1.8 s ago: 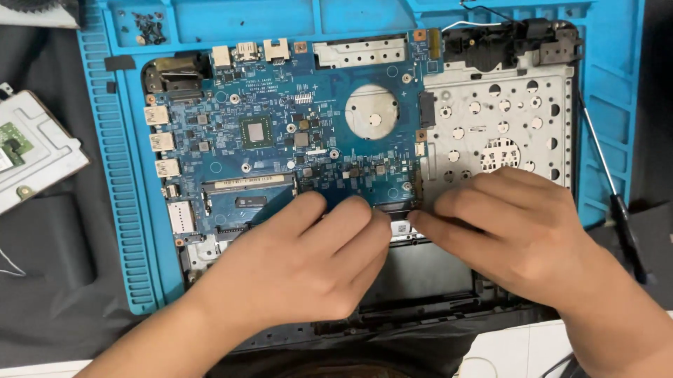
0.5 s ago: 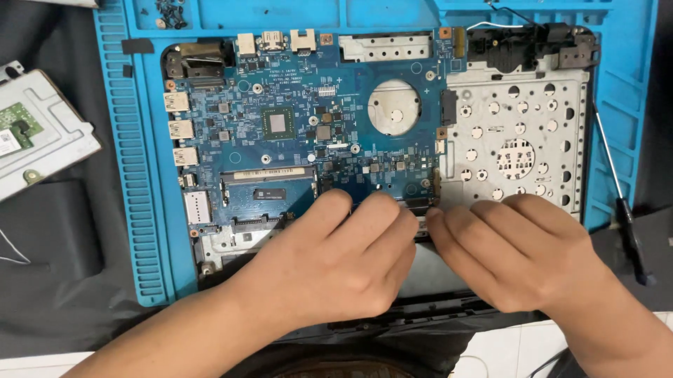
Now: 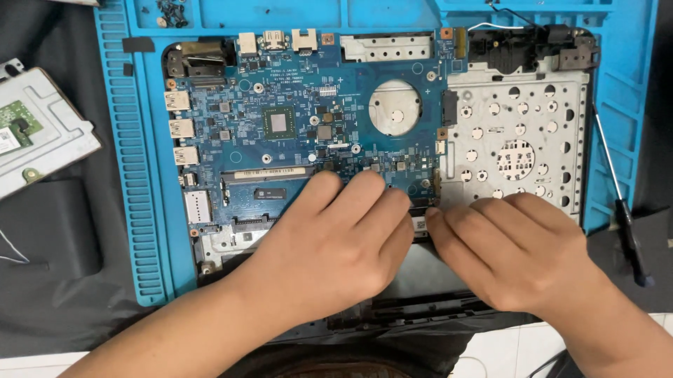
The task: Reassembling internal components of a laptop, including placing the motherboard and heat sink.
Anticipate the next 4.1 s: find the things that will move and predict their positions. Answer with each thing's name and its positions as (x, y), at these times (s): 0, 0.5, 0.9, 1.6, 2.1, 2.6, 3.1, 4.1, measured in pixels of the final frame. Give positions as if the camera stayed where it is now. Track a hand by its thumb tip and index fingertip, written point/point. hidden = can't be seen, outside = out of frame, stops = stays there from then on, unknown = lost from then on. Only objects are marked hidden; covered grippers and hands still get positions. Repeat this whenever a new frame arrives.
left hand: (385, 246)/(380, 231) (374, 258)/(399, 222) (376, 237)/(393, 203) (378, 234)/(372, 232) (380, 250)/(393, 218) (364, 262)/(388, 221) (374, 257)/(390, 225) (366, 258)/(392, 221)
right hand: (450, 216)/(440, 214) (438, 251)/(432, 219) (441, 227)/(438, 203) (448, 217)/(436, 197) (436, 225)/(439, 205) (439, 253)/(420, 220) (440, 246)/(428, 223) (453, 254)/(419, 220)

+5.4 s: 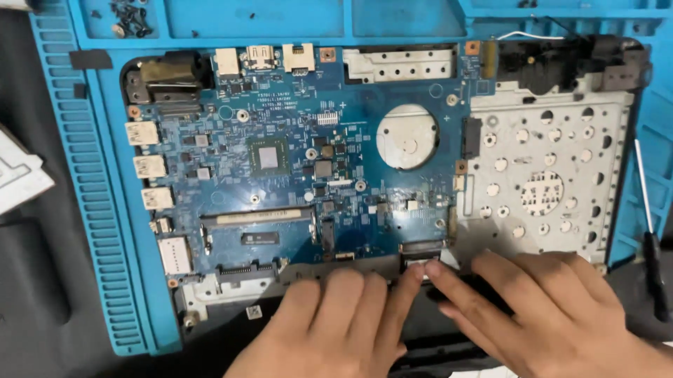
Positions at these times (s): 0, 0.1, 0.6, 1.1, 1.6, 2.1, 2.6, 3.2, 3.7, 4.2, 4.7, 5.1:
left hand: (383, 337)/(396, 263) (384, 325)/(399, 254) (397, 282)/(395, 237) (402, 280)/(398, 246) (396, 279)/(400, 242) (389, 291)/(398, 239) (391, 300)/(398, 269) (398, 293)/(391, 257) (395, 300)/(393, 262) (391, 307)/(386, 259) (393, 296)/(379, 267) (395, 305)/(364, 288)
right hand: (455, 303)/(438, 267) (457, 293)/(438, 263) (446, 297)/(444, 250) (438, 288)/(442, 245) (433, 271)/(440, 245) (445, 290)/(468, 259) (472, 297)/(450, 275) (475, 275)/(458, 253) (468, 270)/(455, 246) (466, 262)/(463, 251) (469, 265)/(459, 248) (462, 266)/(463, 253)

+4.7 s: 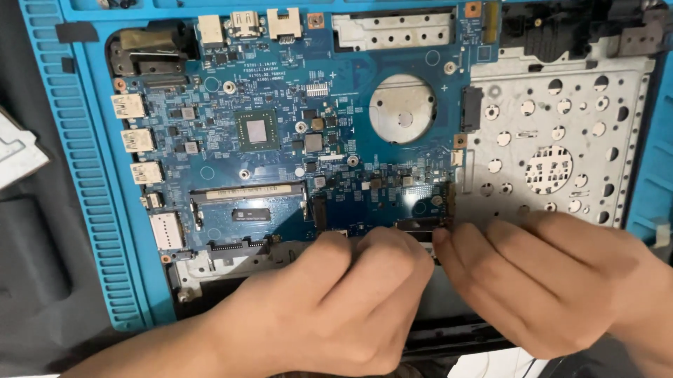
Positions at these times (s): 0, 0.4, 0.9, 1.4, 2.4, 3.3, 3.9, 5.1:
black flat ribbon cable with white label: (425, 239) (427, 240) (428, 241) (434, 247) (420, 251) stops
left hand: (383, 285)/(367, 253) (385, 294)/(351, 276) (396, 281)/(367, 267) (382, 315)/(382, 261) (371, 300)/(392, 238) (376, 296)/(388, 241) (372, 298)/(393, 250) (366, 282)/(380, 235)
right hand: (471, 252)/(461, 233) (464, 253)/(465, 239) (463, 244)/(471, 244) (486, 281)/(465, 248) (459, 284)/(434, 244) (462, 295)/(440, 251) (460, 294)/(436, 265) (466, 259)/(459, 234)

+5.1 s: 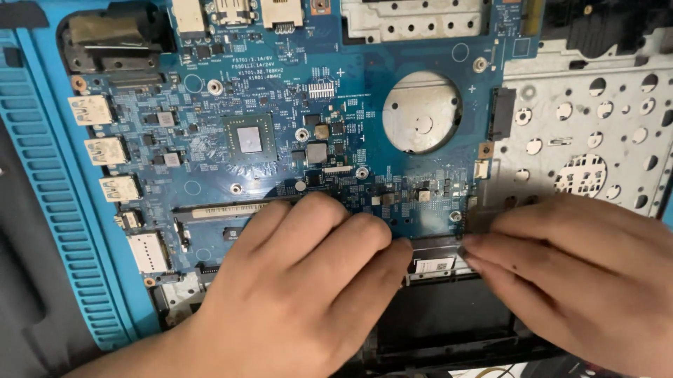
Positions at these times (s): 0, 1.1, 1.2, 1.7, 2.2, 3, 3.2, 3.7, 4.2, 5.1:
left hand: (378, 303)/(393, 250) (374, 298)/(390, 253) (373, 298)/(385, 255) (383, 306)/(396, 247) (394, 296)/(398, 237) (396, 289)/(402, 240) (393, 293)/(402, 241) (390, 286)/(397, 237) (394, 308)/(410, 249) (380, 331)/(394, 265)
right hand: (482, 268)/(476, 242) (477, 267)/(470, 245) (479, 265)/(472, 243) (481, 256)/(475, 233) (486, 263)/(470, 235) (498, 249)/(479, 229) (487, 258)/(467, 231) (492, 266)/(465, 224) (501, 298)/(457, 251) (468, 291)/(446, 250)

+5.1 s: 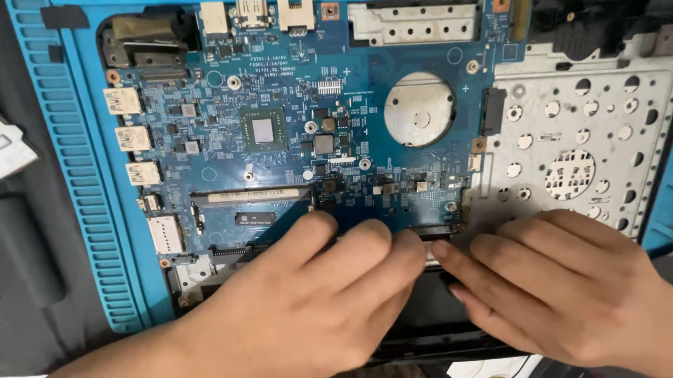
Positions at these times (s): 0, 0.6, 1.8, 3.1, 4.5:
black flat ribbon cable with white label: (432, 249) (417, 271) stops
small Wi-Fi card with white label: hidden hidden outside hidden (527, 39)
left hand: (381, 314)/(394, 252) (279, 287)/(289, 224) outside (467, 336)/(498, 304) (453, 269)/(487, 143)
right hand: (464, 283)/(444, 243) (446, 305)/(435, 233) (460, 233)/(442, 184) (510, 305)/(535, 306) (601, 60)/(624, 42)

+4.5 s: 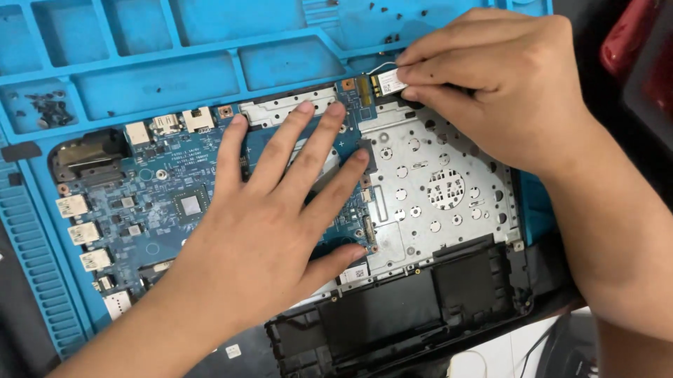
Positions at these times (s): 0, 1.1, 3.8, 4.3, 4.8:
small Wi-Fi card with white label: (390, 82) (386, 89) (404, 103) stops

